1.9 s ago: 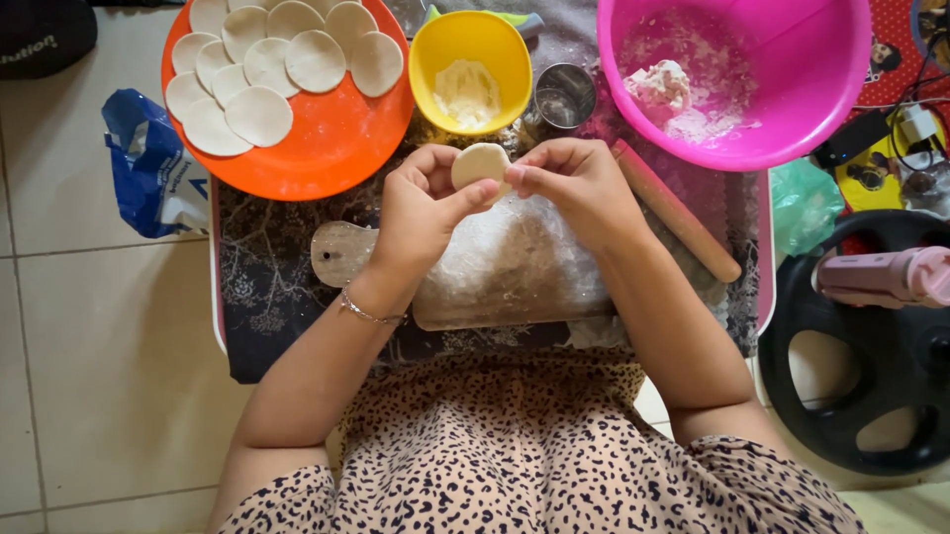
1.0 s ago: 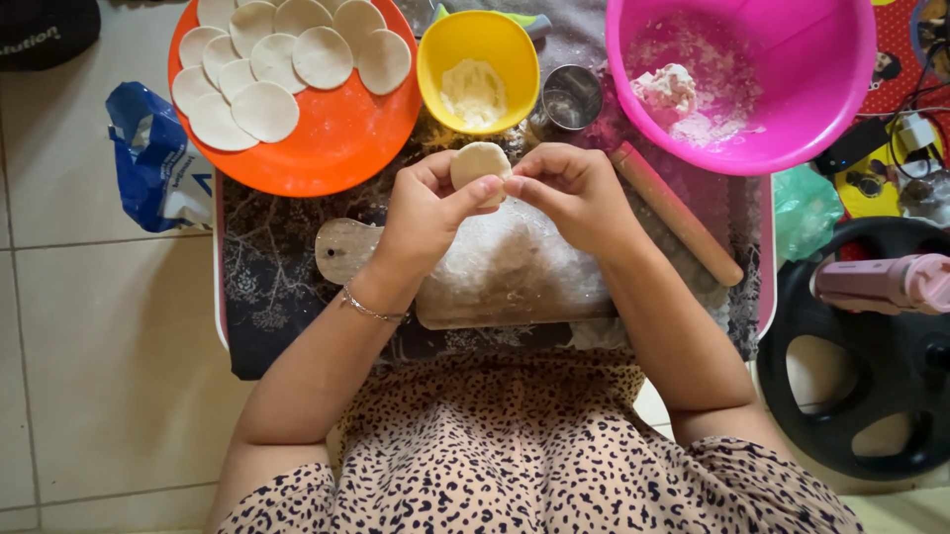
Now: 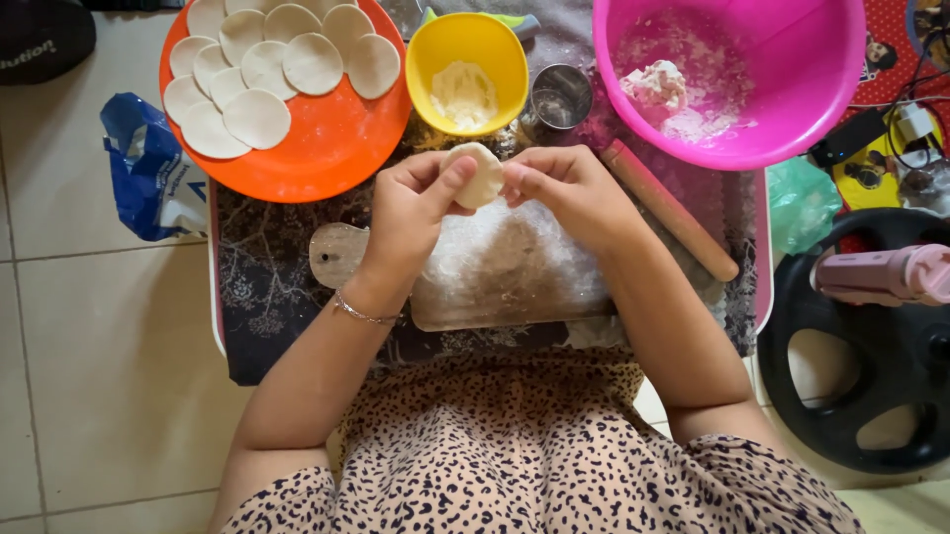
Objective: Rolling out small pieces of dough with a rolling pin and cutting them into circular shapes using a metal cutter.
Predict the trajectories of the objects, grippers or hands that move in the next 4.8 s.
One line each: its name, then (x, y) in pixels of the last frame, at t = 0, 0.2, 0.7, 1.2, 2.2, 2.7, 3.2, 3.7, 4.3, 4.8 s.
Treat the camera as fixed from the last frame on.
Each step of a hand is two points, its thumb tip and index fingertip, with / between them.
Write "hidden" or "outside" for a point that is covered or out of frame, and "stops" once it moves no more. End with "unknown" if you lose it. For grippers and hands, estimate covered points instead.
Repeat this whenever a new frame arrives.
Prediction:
small flattened dough piece: (473, 175) (472, 173) (486, 186) (492, 191) (491, 187) (491, 191) (493, 193) stops
left hand: (473, 162)/(473, 163) (471, 161)/(469, 162) (491, 176)/(477, 173) (488, 174)/(482, 173) (505, 190)/(487, 142) (495, 190)/(489, 188) (489, 178)/(485, 181) (491, 190)/(487, 190) (496, 190)/(495, 182) (510, 199)/(488, 161)
right hand: (501, 176)/(499, 191) (497, 191)/(497, 190) (493, 198)/(501, 190) (489, 215)/(505, 213) (484, 227)/(495, 224) (495, 207)/(508, 204) (492, 209)/(500, 206) (497, 184)/(503, 184) (498, 184)/(502, 180) (501, 195)/(510, 191)

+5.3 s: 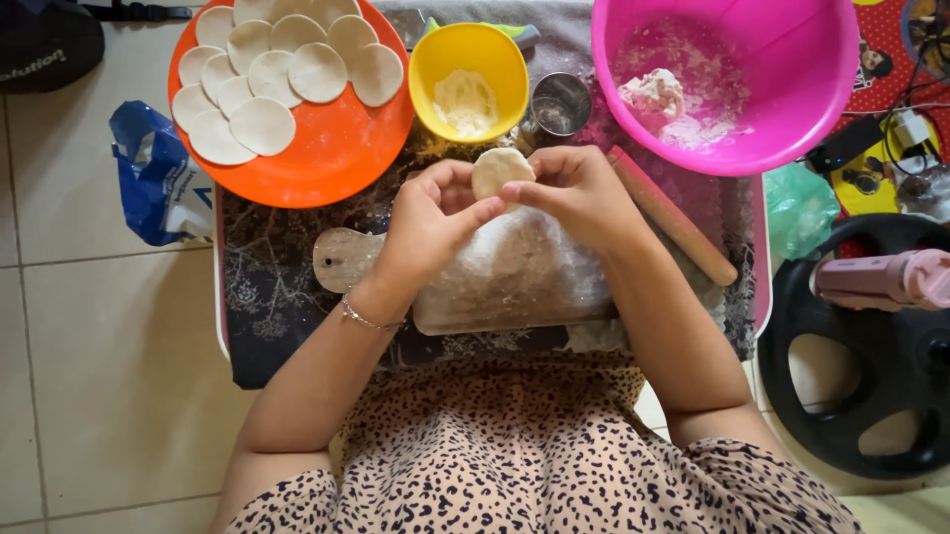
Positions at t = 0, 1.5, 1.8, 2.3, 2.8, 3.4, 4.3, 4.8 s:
small flattened dough piece: (503, 178) (547, 262) (552, 265) (540, 274) stops
wooden rolling pin: (671, 215) (657, 216) (648, 232) (551, 262) (554, 262) (557, 260) (561, 256) (554, 260)
left hand: (508, 206)/(494, 177) (534, 252)/(536, 234) (536, 251)/(545, 231) (514, 225)/(491, 172) (476, 273)/(472, 243) (495, 164)/(501, 165) (470, 247)/(465, 247) (420, 185)/(419, 171)
right hand: (505, 195)/(516, 192) (656, 237)/(672, 206) (651, 255)/(656, 214) (584, 238)/(587, 215) (592, 225)/(589, 207) (591, 226)/(588, 209) (597, 223)/(587, 205) (596, 230)/(610, 198)

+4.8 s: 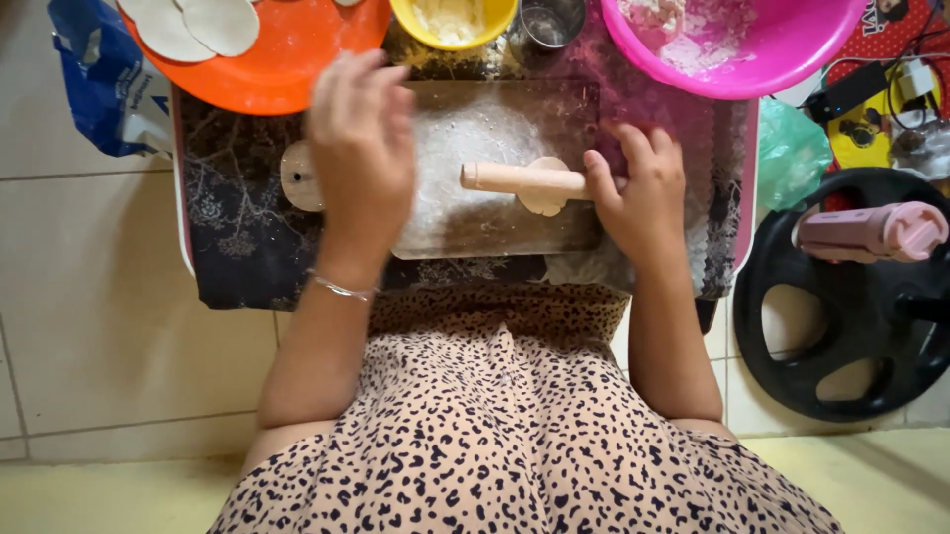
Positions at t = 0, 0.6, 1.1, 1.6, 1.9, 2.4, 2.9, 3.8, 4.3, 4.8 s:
small flattened dough piece: (543, 185) (543, 185) (543, 185) (543, 185) (543, 185) (543, 185) (543, 185) (543, 185) (543, 185) (540, 214)
wooden rolling pin: (549, 182) (547, 191) (553, 200) (539, 192) (535, 203) (538, 207) (538, 191) (540, 209) (584, 189) (669, 166)
left hand: (403, 88)/(403, 72) (496, 148)/(462, 73) (504, 144)/(486, 168) (471, 153)/(453, 75) (474, 167)/(448, 86) (483, 178)/(458, 103) (482, 146)/(450, 70) (499, 191)/(472, 118) (474, 115)/(479, 79) (544, 209)/(539, 185)
right hand: (592, 158)/(610, 123) (598, 162)/(630, 108) (618, 151)/(629, 126) (593, 132)/(603, 98) (578, 152)/(605, 106) (582, 163)/(609, 112) (583, 127)/(624, 78) (583, 171)/(621, 120) (604, 225)/(617, 200) (675, 210)/(688, 188)

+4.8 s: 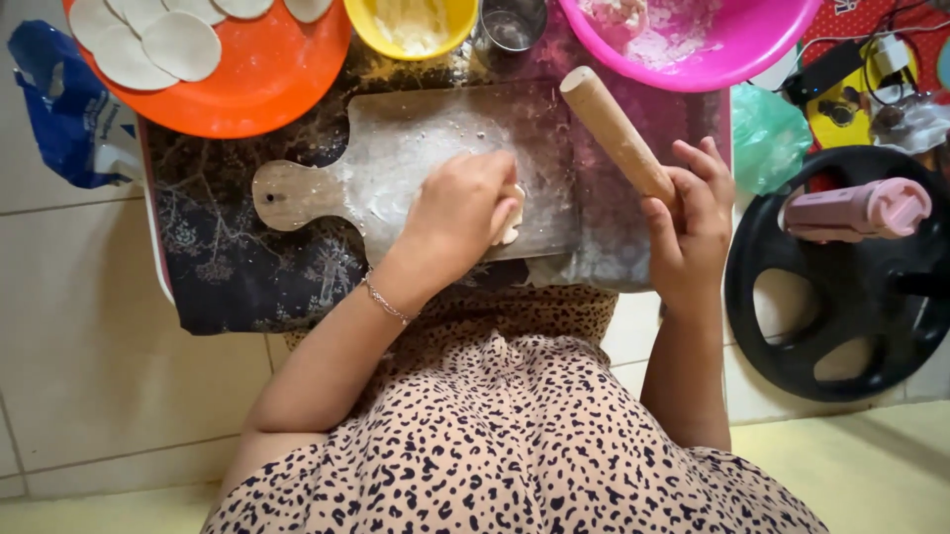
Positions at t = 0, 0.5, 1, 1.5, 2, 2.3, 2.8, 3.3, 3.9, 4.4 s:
small flattened dough piece: (508, 212) (487, 190) stops
wooden rolling pin: (634, 156) (519, 183) (494, 188) (497, 198) (494, 173) (499, 199) (498, 159) (499, 200) (501, 149) (501, 171)
left hand: (515, 207)/(507, 183) (397, 158)/(403, 136) (474, 135)/(421, 65) (475, 152)/(422, 79) (470, 93)/(418, 26) (476, 152)/(426, 78) (472, 68)/outside (476, 161)/(425, 86) (473, 47)/outside (474, 99)/(420, 26)
right hand: (643, 199)/(655, 176) (555, 210)/(566, 178) (527, 153)/(565, 101) (537, 171)/(570, 117) (536, 121)/(576, 72) (536, 171)/(578, 117) (541, 98)/(590, 55) (536, 171)/(583, 115) (542, 78)/(584, 45) (539, 119)/(580, 73)

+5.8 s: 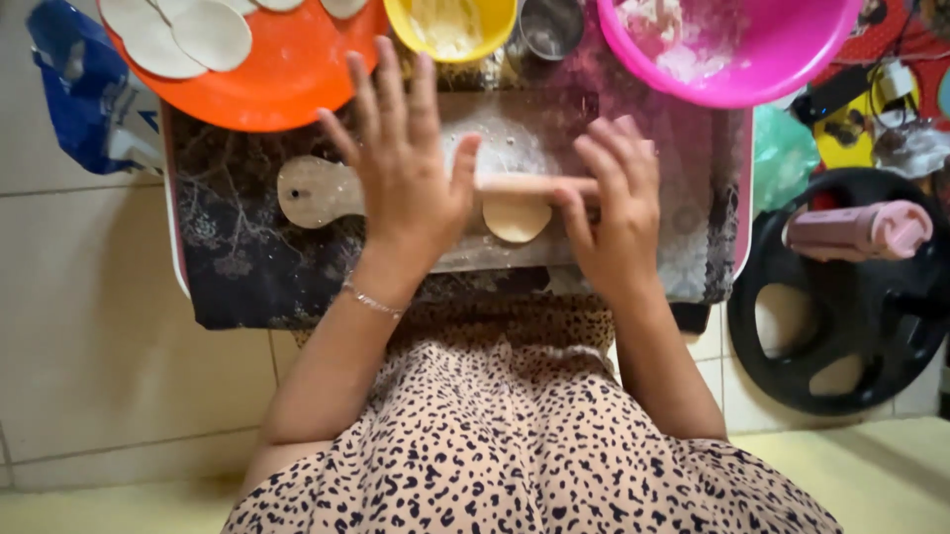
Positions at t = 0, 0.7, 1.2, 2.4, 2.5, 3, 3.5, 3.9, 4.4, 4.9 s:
small flattened dough piece: (517, 209) (517, 209) (540, 184) (539, 166) stops
wooden rolling pin: (531, 187) (534, 135) (557, 121) (541, 174) (540, 178) (539, 190) (538, 201) (535, 183) (537, 183) (537, 208)
left hand: (480, 125)/(418, 57) (517, 196)/(486, 153) (540, 174)/(521, 167) (505, 129)/(478, 47) (506, 137)/(479, 54) (517, 160)/(474, 89) (513, 189)/(480, 114) (511, 145)/(463, 71) (516, 147)/(472, 72) (512, 203)/(489, 131)
right hand: (559, 184)/(581, 141) (575, 164)/(568, 123) (602, 158)/(590, 124) (586, 144)/(618, 85) (587, 153)/(618, 93) (585, 174)/(614, 114) (580, 191)/(611, 136) (577, 146)/(616, 94) (576, 142)/(616, 95) (574, 195)/(615, 143)

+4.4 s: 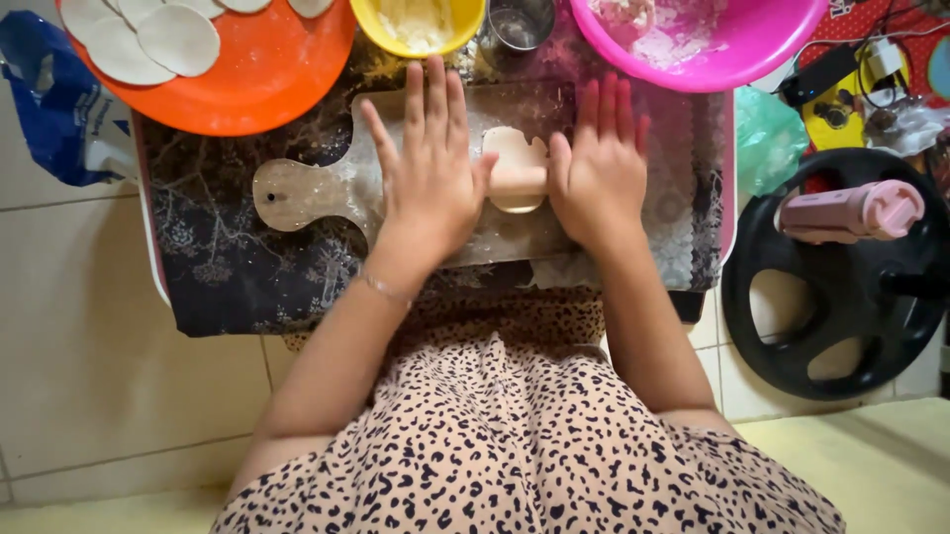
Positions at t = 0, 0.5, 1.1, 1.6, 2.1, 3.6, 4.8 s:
small flattened dough piece: (515, 169) (515, 169) (515, 169) (515, 169) (529, 197) (447, 165) (446, 179)
wooden rolling pin: (518, 181) (519, 206) (517, 172) (518, 225) (522, 255) (633, 201) (455, 185)
left hand: (494, 144)/(445, 70) (493, 202)/(466, 130) (494, 129)/(454, 58) (500, 251)/(473, 174) (532, 178)/(534, 137) (417, 141)/(422, 137) (408, 153)/(371, 75)
right hand: (556, 137)/(596, 86) (556, 192)/(596, 136) (545, 134)/(575, 69) (545, 238)/(573, 169) (570, 269)/(572, 237) (658, 237)/(679, 195) (493, 136)/(496, 87)

